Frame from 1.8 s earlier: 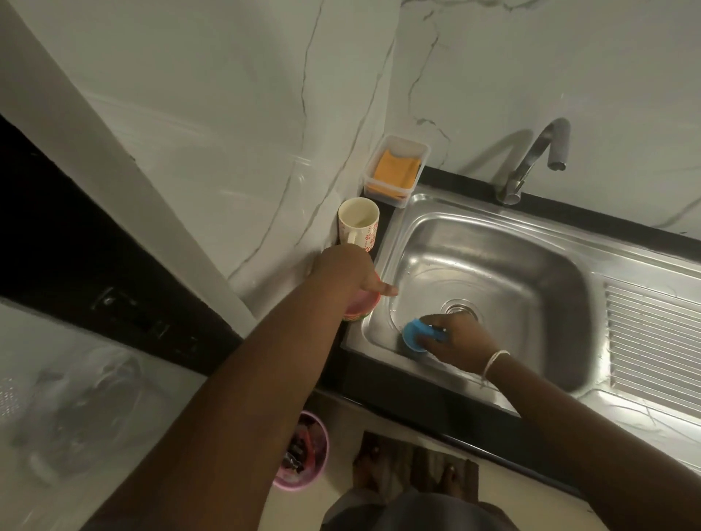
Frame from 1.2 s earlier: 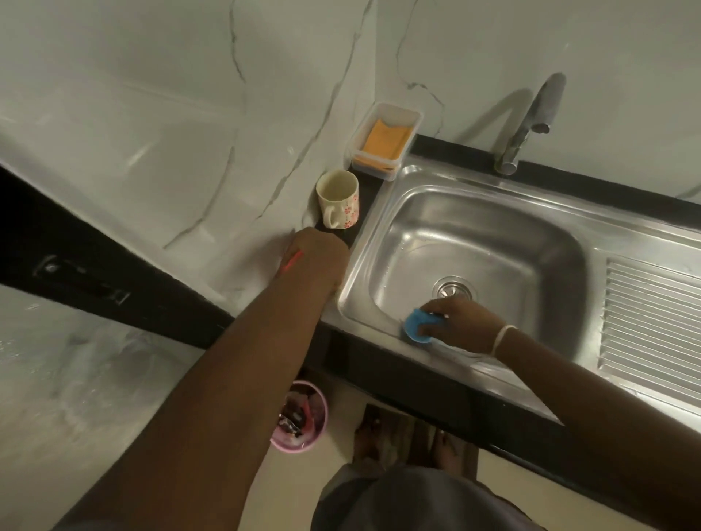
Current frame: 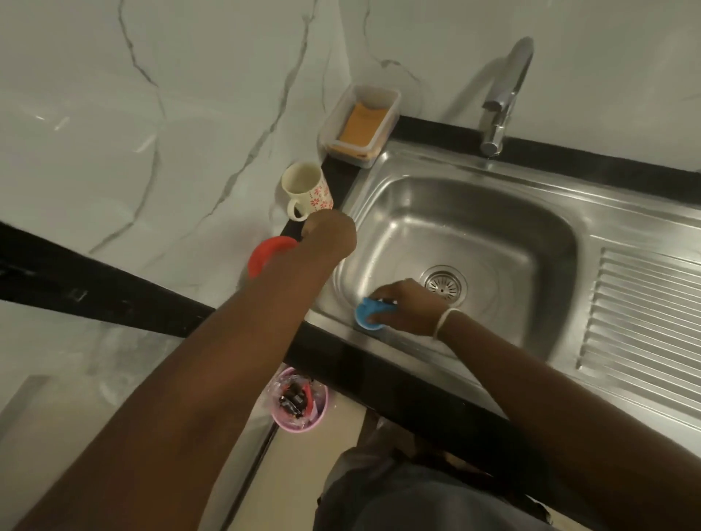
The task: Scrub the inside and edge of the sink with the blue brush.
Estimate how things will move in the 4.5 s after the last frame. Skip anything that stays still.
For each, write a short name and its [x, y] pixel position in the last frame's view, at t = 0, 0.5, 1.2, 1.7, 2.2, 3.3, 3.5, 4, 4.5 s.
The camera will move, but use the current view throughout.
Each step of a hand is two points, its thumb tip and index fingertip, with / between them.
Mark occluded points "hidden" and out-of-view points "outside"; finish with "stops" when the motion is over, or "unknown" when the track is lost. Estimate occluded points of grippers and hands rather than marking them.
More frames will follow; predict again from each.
blue scrub brush: [373, 312] [333, 260] [334, 273] [385, 161] [475, 172] [431, 156] [535, 183] [503, 181] [390, 145]
right hand: [371, 318]/[369, 301] [330, 262]/[333, 246] [330, 277]/[331, 266] [381, 161]/[390, 153] [471, 173]/[482, 165] [427, 160]/[434, 156] [528, 186]/[542, 183] [497, 184]/[508, 179] [383, 147]/[394, 143]

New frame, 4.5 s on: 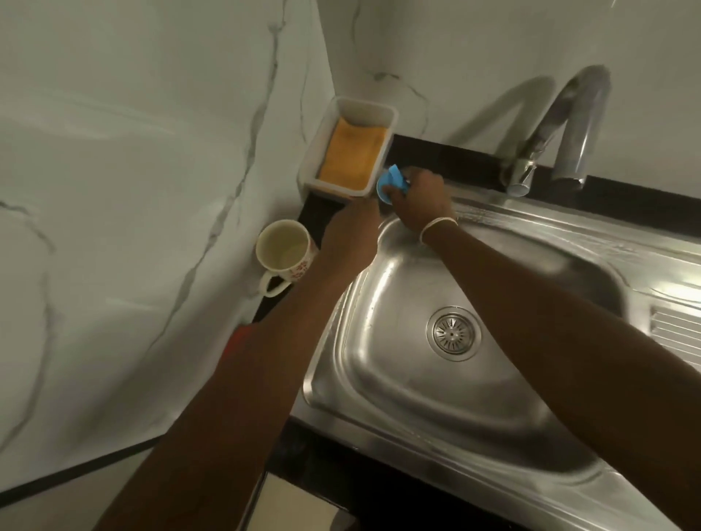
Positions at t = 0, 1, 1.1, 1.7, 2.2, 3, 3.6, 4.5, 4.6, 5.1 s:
blue scrub brush: [392, 183] [489, 215] [551, 232] [478, 290] [261, 372] [354, 305] [405, 373] [425, 316] [433, 277] [437, 270]
red plastic soap bowl: [238, 343] [238, 343] [238, 343] [238, 343] [251, 358] [279, 348] [259, 361] stops
left hand: [372, 219]/[371, 211] [412, 233]/[415, 223] [430, 268]/[441, 255] [400, 310]/[393, 296] [295, 392]/[234, 341] [302, 380]/[239, 316] [378, 355]/[370, 315] [365, 307]/[372, 275] [365, 304]/[371, 275] [355, 294]/[365, 271]
right hand: [385, 187]/[397, 178] [484, 220]/[495, 203] [546, 238]/[560, 224] [473, 298]/[480, 294] [262, 381]/[263, 356] [352, 307]/[358, 312] [413, 382]/[405, 361] [424, 320]/[424, 313] [428, 283]/[434, 271] [432, 278]/[440, 268]

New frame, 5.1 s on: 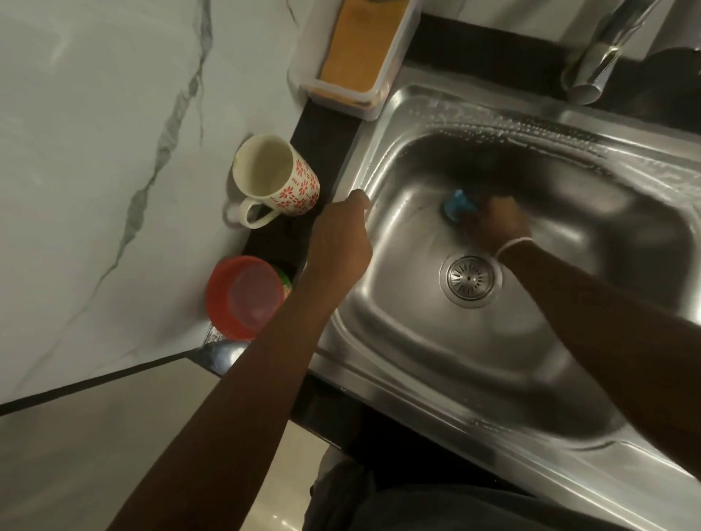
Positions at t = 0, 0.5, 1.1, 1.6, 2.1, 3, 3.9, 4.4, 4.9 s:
blue scrub brush: [459, 205] [444, 339] [436, 342] [441, 356] [412, 345] [380, 310] [406, 202] [408, 188] [405, 183]
left hand: [353, 230]/[366, 202] [350, 226]/[364, 197] [351, 228]/[362, 200] [363, 264]/[371, 231] [352, 269]/[359, 234] [342, 257]/[358, 222] [350, 243]/[363, 216] [357, 236]/[361, 217] [351, 243]/[360, 218]
right hand: [452, 214]/[464, 202] [443, 346]/[441, 334] [432, 337]/[448, 352] [434, 349]/[455, 363] [408, 338]/[422, 351] [377, 303]/[387, 314] [408, 199]/[403, 210] [408, 186]/[403, 198] [412, 175]/[397, 194]

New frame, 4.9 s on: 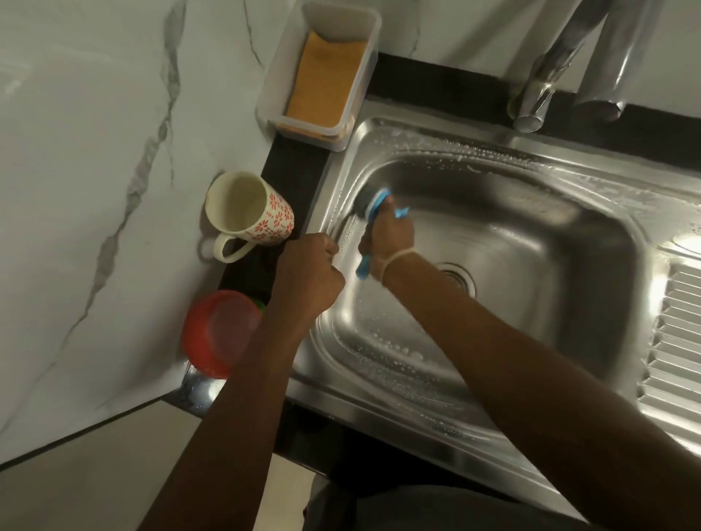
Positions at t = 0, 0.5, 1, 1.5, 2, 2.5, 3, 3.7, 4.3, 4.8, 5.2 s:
blue scrub brush: [376, 208] [373, 224] [369, 240] [350, 332] [373, 336] [410, 207] [447, 274] [213, 344] [224, 350] [382, 267] [451, 192]
red plastic soap bowl: [220, 332] [220, 332] [220, 332] [220, 332] [220, 332] [220, 332] [220, 332] [212, 316] [201, 322] [223, 334] [223, 334]
left hand: [329, 270]/[336, 244] [327, 275]/[337, 249] [327, 276]/[338, 249] [324, 280]/[337, 250] [330, 276]/[340, 247] [355, 275]/[355, 251] [287, 308]/[251, 267] [261, 360]/[172, 290] [258, 361]/[158, 297] [284, 356]/[216, 292] [370, 268]/[359, 236]
right hand: [382, 200]/[370, 218] [381, 217]/[376, 232] [376, 225]/[375, 246] [350, 318]/[364, 336] [367, 342]/[382, 332] [411, 221]/[409, 199] [443, 276]/[460, 277] [210, 348]/[221, 328] [202, 349]/[201, 332] [389, 286]/[388, 264] [444, 215]/[442, 202]

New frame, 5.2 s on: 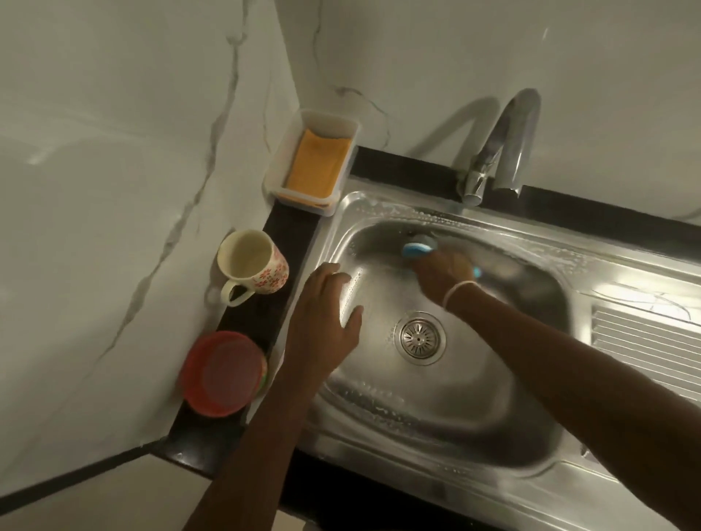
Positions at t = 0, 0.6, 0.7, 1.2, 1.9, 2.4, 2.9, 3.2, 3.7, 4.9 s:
blue scrub brush: [419, 249] [484, 264] [418, 245] [513, 278] [492, 290] [470, 255] [555, 339] [533, 374] [489, 312] [463, 362]
left hand: [358, 307]/[348, 281] [364, 260]/[376, 228] [366, 260]/[373, 226] [361, 266]/[359, 227] [350, 264]/[355, 233] [354, 270]/[354, 229] [380, 330]/[377, 285] [385, 330]/[374, 288] [399, 349]/[393, 309] [390, 331]/[382, 293]
right hand: [415, 266]/[413, 257] [477, 278]/[476, 277] [416, 257]/[413, 254] [491, 292]/[495, 295] [479, 302]/[486, 300] [445, 271]/[447, 272] [501, 340]/[505, 335] [488, 378]/[492, 375] [481, 319]/[498, 309] [465, 369]/[480, 360]

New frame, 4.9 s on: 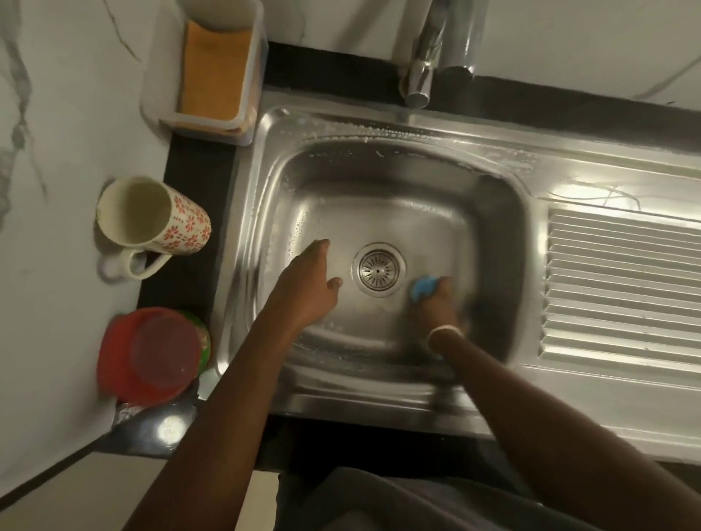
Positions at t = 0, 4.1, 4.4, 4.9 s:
blue scrub brush: [425, 288] [463, 355] [419, 355] [531, 229]
left hand: [342, 274]/[327, 233] [384, 382]/[380, 376] [388, 379]/[376, 366] [383, 375]/[372, 362]
right hand: [427, 295]/[441, 282] [453, 352]/[465, 348] [427, 348]/[435, 346] [480, 245]/[478, 249]

